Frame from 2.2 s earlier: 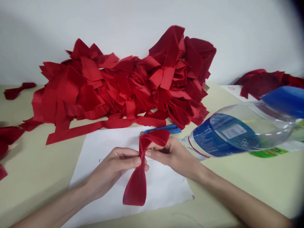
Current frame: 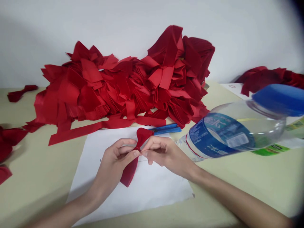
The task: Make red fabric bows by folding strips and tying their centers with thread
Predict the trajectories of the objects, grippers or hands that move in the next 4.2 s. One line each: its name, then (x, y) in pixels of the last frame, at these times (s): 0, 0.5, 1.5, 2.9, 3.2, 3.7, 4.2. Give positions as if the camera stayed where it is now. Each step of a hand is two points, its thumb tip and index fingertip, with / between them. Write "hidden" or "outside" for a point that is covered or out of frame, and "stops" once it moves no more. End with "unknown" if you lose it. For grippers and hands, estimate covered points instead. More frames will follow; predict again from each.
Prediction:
red fabric bow: (137, 152) (138, 153) (137, 152) (120, 143) (119, 143) (123, 147) (135, 151)
blue utility knife: (162, 130) (162, 130) (162, 130) (153, 143) (154, 148) (154, 145) (154, 140)
left hand: (140, 149)/(136, 146) (140, 150)/(139, 150) (142, 147)/(141, 153) (125, 136)/(124, 145) (123, 135)/(123, 144) (127, 143)/(128, 149) (130, 159)/(137, 153)
right hand: (144, 152)/(144, 156) (145, 154)/(143, 161) (143, 150)/(142, 154) (150, 145)/(143, 144) (144, 159)/(143, 138) (138, 150)/(141, 146) (146, 137)/(147, 143)

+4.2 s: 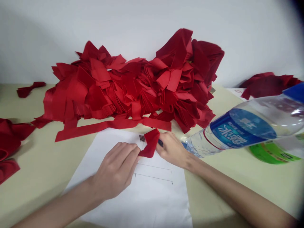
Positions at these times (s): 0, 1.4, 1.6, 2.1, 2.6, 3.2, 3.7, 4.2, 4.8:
red fabric bow: (142, 152) (144, 157) (143, 155) (140, 156) (138, 154) (134, 155) (136, 156) (138, 153) (139, 155)
blue utility knife: (160, 142) (166, 130) stops
left hand: (137, 160)/(144, 154) (146, 154)/(150, 146) (145, 152)/(147, 146) (142, 150)/(143, 148) (144, 153)/(143, 151) (141, 146)/(140, 144) (144, 148)/(144, 145) (141, 146)/(136, 148) (143, 151)/(143, 149)
right hand: (152, 139)/(153, 145) (147, 145)/(145, 150) (147, 147)/(145, 151) (144, 145)/(145, 148) (142, 148)/(141, 152) (144, 147)/(143, 152) (145, 148)/(145, 152) (144, 146)/(145, 151) (144, 149)/(146, 154)

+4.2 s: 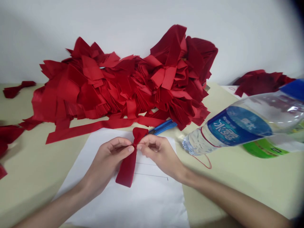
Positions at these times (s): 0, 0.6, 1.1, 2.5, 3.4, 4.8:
red fabric bow: (133, 152) (134, 154) (134, 157) (136, 153) (134, 157) (138, 162)
left hand: (135, 145)/(131, 148) (138, 150)/(138, 149) (139, 151)/(141, 153) (123, 153)/(139, 142) (110, 158)/(113, 153) (111, 161)/(111, 161)
right hand: (139, 145)/(140, 150) (139, 149)/(141, 153) (140, 150)/(140, 157) (152, 153)/(143, 142) (156, 152)/(153, 146) (148, 161)/(151, 162)

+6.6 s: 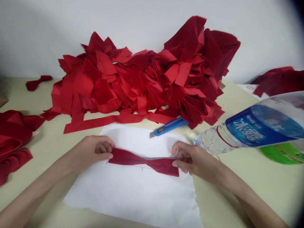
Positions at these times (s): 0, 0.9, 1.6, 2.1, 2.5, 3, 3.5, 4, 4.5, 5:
red fabric bow: (144, 162) (144, 163) (144, 163) (144, 162) (143, 161) (150, 157) (149, 159) (145, 148) (150, 156) (147, 151)
left hand: (114, 155)/(115, 151) (113, 146)/(119, 148) (112, 175)/(133, 157) (118, 181)/(138, 162) (137, 162)/(141, 161) (145, 156)/(148, 162) (146, 159)/(147, 165) (142, 149)/(144, 153) (147, 155)/(148, 164) (145, 152)/(148, 157)
right hand: (174, 161)/(175, 157) (172, 162)/(174, 158) (172, 161)/(175, 164) (173, 161)/(174, 163) (147, 166)/(147, 162) (153, 158)/(150, 153) (156, 155)/(153, 159) (160, 155)/(155, 155) (160, 155)/(153, 157) (165, 147)/(161, 148)

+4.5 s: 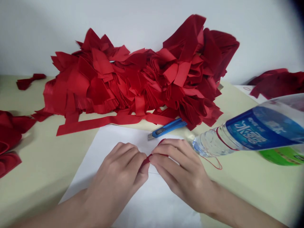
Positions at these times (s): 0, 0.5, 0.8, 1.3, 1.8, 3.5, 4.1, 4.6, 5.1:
red fabric bow: (148, 160) (144, 155) (147, 158) (155, 168) (150, 178) (112, 137) (113, 130) (145, 157) (143, 152)
piece of red thread: hidden hidden hidden hidden hidden hidden (177, 167) (165, 175) (165, 170)
left hand: (144, 159)/(146, 168) (143, 155)/(146, 160) (144, 157)/(148, 164) (148, 163)/(152, 172) (142, 172)/(143, 186) (106, 113)/(106, 115) (114, 129)/(119, 128) (143, 159)/(151, 161) (143, 150)/(148, 155)
right hand: (158, 159)/(151, 161) (164, 150)/(160, 152) (154, 162)/(151, 156) (155, 164)/(159, 171) (165, 148)/(166, 156) (195, 135)/(187, 136) (178, 145)/(177, 152) (161, 150)/(159, 159) (163, 141)/(163, 157)

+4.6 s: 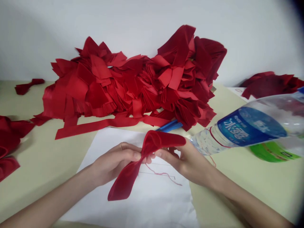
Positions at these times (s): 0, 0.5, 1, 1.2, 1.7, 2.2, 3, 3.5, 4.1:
red fabric bow: (142, 157) (140, 152) (143, 154) (147, 156) (152, 163) (151, 163) (147, 156) (146, 158) (147, 159)
piece of red thread: (161, 174) (161, 169) (161, 166) (171, 173) (171, 173) (168, 176) hidden hidden hidden
left hand: (140, 159)/(148, 160) (140, 150)/(145, 155) (144, 153)/(148, 159) (148, 158)/(156, 161) (146, 162)/(144, 177) (146, 160)/(155, 164) (146, 155)/(148, 169) (144, 158)/(149, 165) (146, 157)/(151, 169)
right hand: (157, 150)/(155, 158) (159, 141)/(159, 156) (155, 147)/(146, 155) (155, 150)/(151, 160) (162, 161)/(154, 149) (166, 137)/(165, 144) (148, 161)/(146, 165) (146, 165)/(146, 173) (148, 163)/(160, 175)

